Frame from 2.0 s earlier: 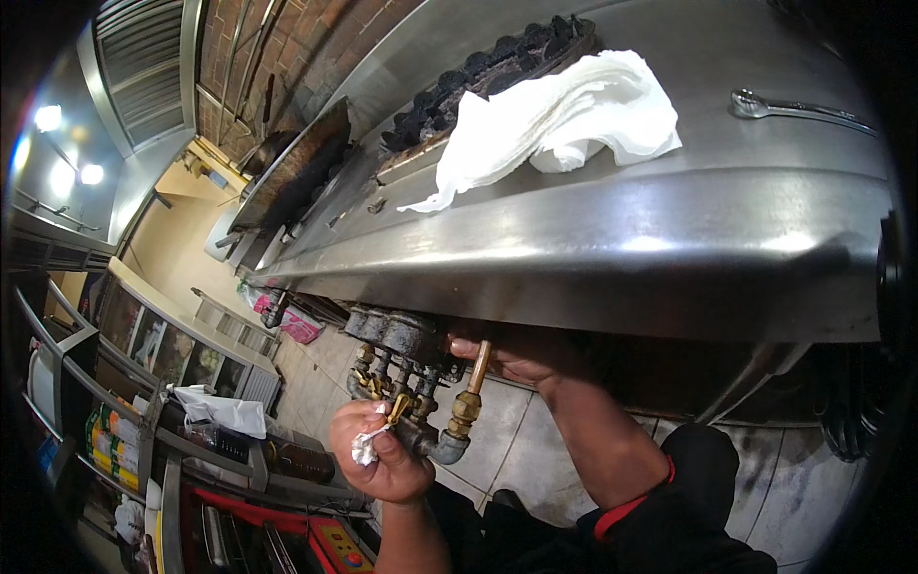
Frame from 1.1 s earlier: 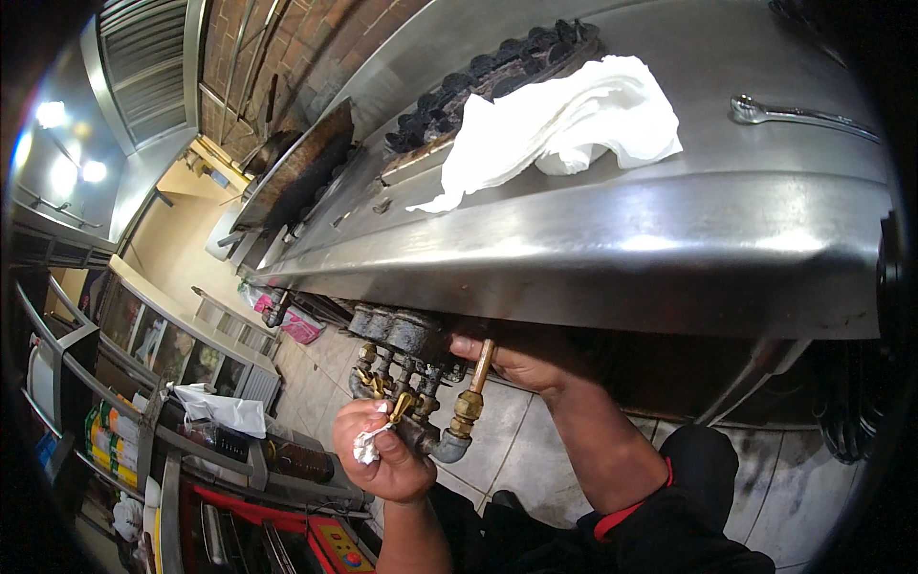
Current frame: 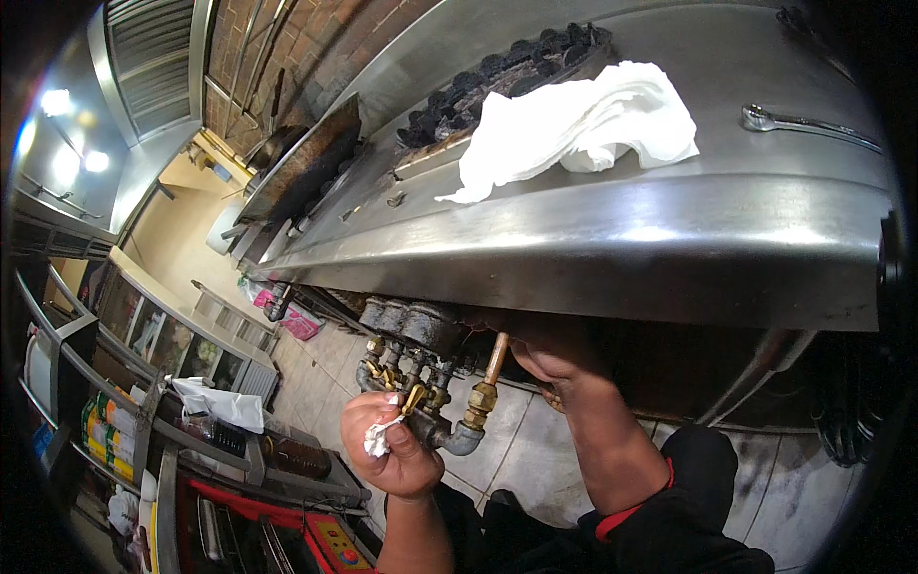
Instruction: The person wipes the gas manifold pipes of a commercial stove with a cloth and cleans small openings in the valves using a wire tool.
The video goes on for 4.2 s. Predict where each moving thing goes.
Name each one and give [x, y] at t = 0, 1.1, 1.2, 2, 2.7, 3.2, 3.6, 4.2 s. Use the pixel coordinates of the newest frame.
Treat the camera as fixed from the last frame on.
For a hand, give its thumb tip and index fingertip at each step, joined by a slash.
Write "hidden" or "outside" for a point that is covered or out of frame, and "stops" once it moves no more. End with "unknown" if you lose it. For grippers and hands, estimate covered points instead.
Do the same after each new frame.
small crumpled white paper wad: [377, 438] [384, 404] [386, 403] [385, 420] [382, 419] stops
thin cleaning wire: hidden hidden hidden [399, 409] [410, 408] [410, 409] [417, 400] hidden
left hand: [399, 425]/[391, 414] [369, 420]/[382, 397] [372, 419]/[385, 397] [388, 418]/[394, 404] [387, 418]/[392, 405] stops
right hand: [504, 311]/[485, 290] [445, 379]/[426, 370] [439, 382]/[422, 374] [408, 411]/[403, 407] [419, 405]/[417, 401] [415, 417]/[410, 405] [429, 402]/[426, 391] [492, 350]/[489, 339]

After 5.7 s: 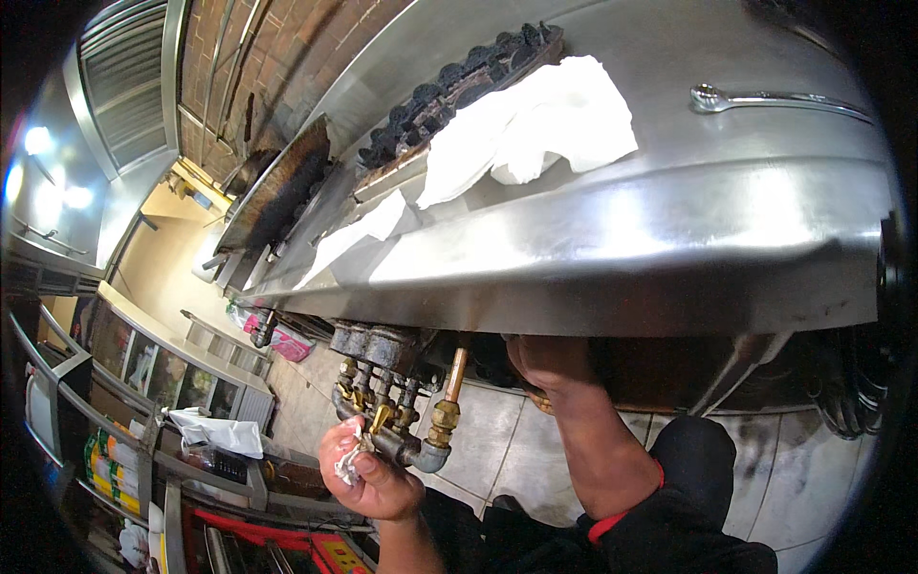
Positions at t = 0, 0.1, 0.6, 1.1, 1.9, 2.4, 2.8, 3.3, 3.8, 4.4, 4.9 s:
right hand: [500, 315]/[505, 300] [504, 318]/[509, 301] [499, 320]/[508, 310] [498, 322]/[507, 311] [495, 319]/[503, 310] [501, 319]/[506, 309] [494, 327]/[503, 310] [473, 324]/[452, 316] [474, 287]/[457, 286] [459, 293]/[450, 289] [451, 315]/[447, 306]

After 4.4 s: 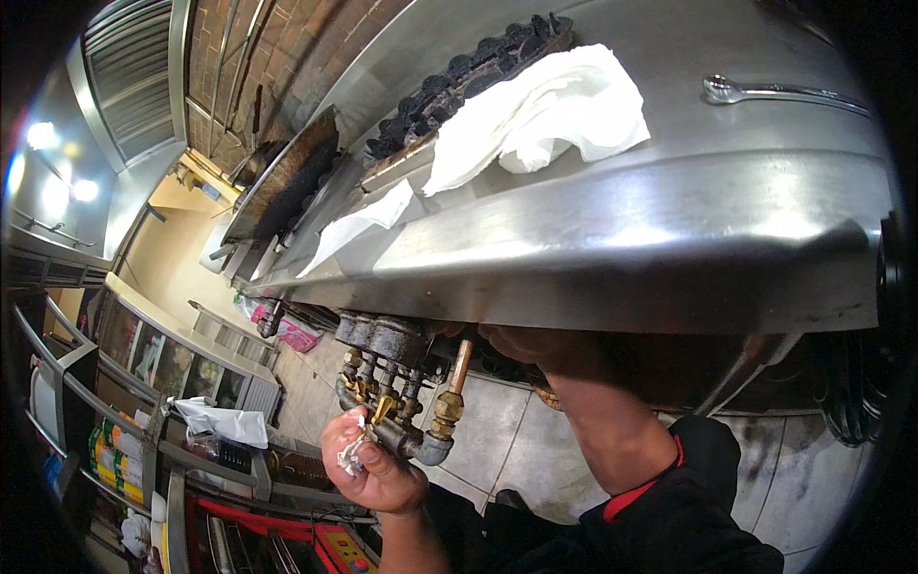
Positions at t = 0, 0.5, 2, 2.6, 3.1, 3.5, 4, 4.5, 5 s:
small crumpled white paper wad: [351, 453] [352, 453] [352, 452] [352, 452] [353, 452] [352, 452] [350, 454] [379, 418] [385, 421]
left hand: [367, 450]/[350, 430] [367, 451]/[351, 428] [368, 449]/[354, 426] [366, 450]/[353, 425] [367, 451]/[353, 425] [368, 449]/[353, 426] [365, 455]/[348, 429] [367, 433]/[377, 408] [389, 430]/[393, 408]
right hand: [467, 285]/[457, 281] [458, 308]/[455, 298] [441, 343]/[428, 328] [437, 337]/[430, 317] [439, 341]/[433, 313] [452, 325]/[454, 296] [488, 307]/[486, 281] [454, 373]/[433, 370] [403, 418]/[399, 405]

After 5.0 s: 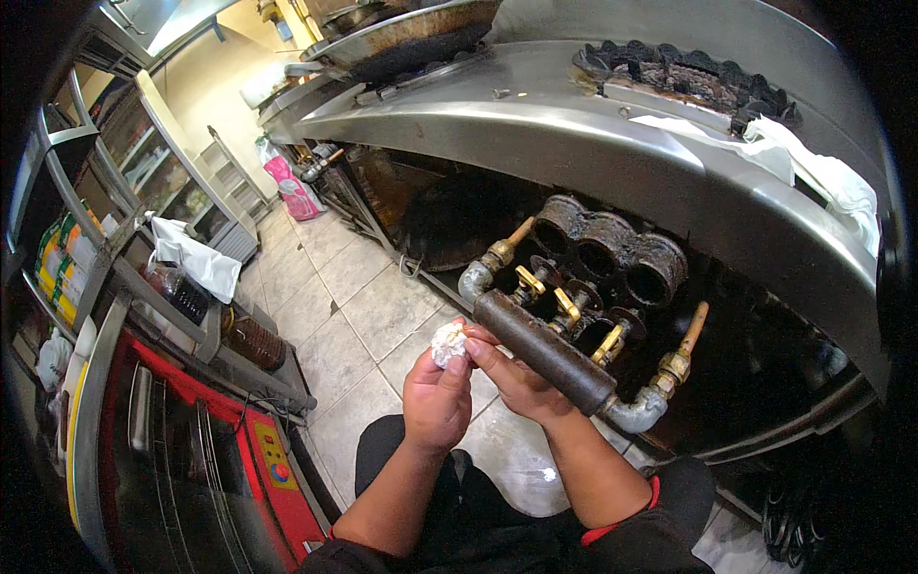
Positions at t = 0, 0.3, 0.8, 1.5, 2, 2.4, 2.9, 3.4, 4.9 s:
small crumpled white paper wad: [449, 343] [438, 351] [416, 355] [412, 347] [436, 365] stops
left hand: [452, 356]/[463, 331] [447, 351]/[457, 331] [420, 344]/[431, 335] [410, 338]/[429, 333] [457, 360]/[468, 360] [456, 363]/[465, 362] [459, 368]/[469, 368] [462, 364]/[470, 363] [458, 358]/[465, 359]
right hand: [472, 348]/[469, 330] [471, 356]/[468, 344] [482, 346]/[482, 335] [543, 333]/[520, 311] [532, 339]/[519, 320] [535, 341]/[525, 319] [530, 349]/[518, 315] [537, 340]/[518, 315] [551, 331]/[532, 311]

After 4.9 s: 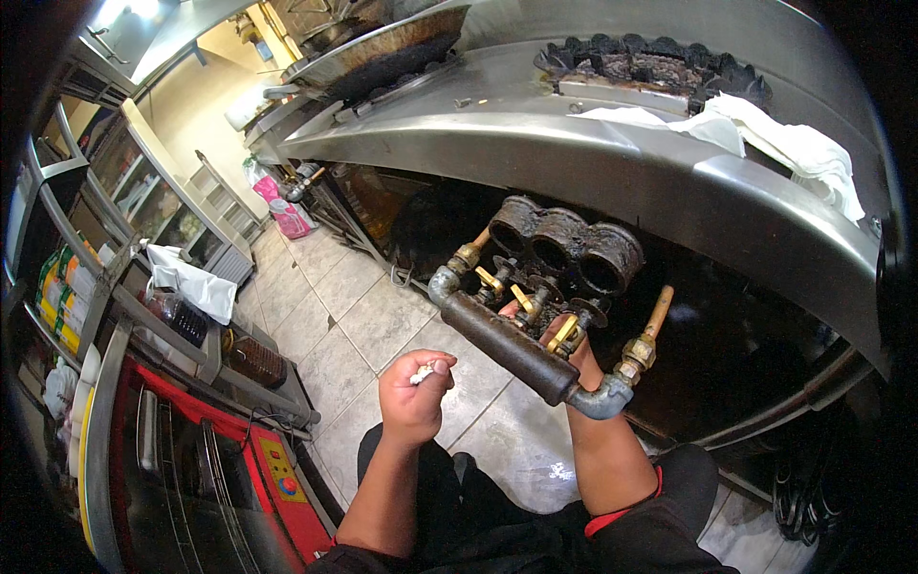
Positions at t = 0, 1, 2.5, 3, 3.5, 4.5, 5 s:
small crumpled white paper wad: [422, 375] [426, 372] [412, 368] [411, 369] [410, 370] [442, 383] [453, 392]
left hand: [442, 361]/[450, 361] [444, 358]/[447, 354] [431, 356]/[440, 352] [431, 357]/[439, 355] [431, 358]/[439, 352] [459, 356]/[449, 330] [463, 362]/[453, 338]
right hand: [533, 328]/[513, 311] [509, 342]/[499, 316] [546, 297]/[510, 304] [555, 303]/[509, 306] [530, 318]/[505, 307] [691, 244]/[625, 224] [665, 262]/[631, 246]

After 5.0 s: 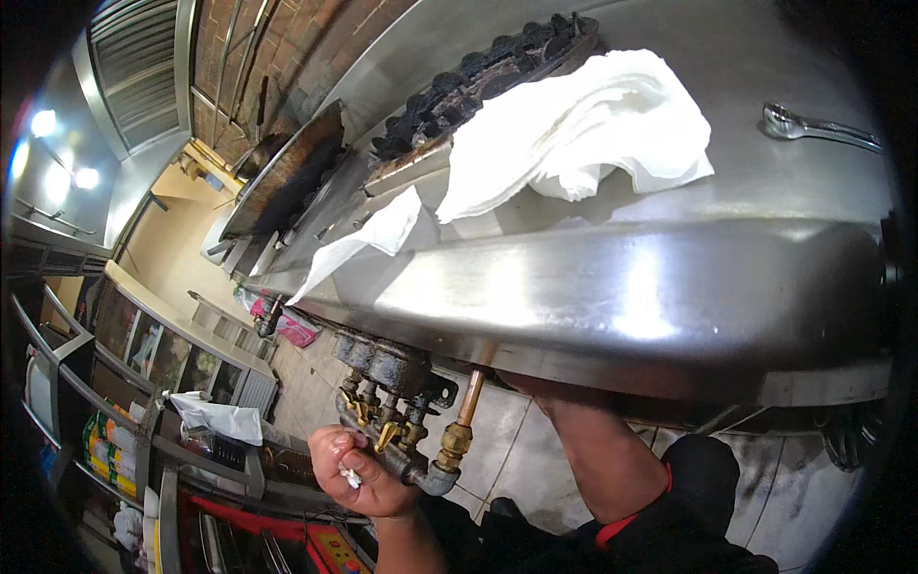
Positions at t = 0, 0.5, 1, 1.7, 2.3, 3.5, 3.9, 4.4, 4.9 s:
right hand: [544, 297]/[499, 299] [546, 306]/[526, 307] [512, 332]/[510, 334] [528, 324]/[513, 317] [524, 318]/[509, 309] [530, 317]/[516, 312] [531, 320]/[516, 314] [528, 319]/[517, 310] [513, 323]/[496, 319]

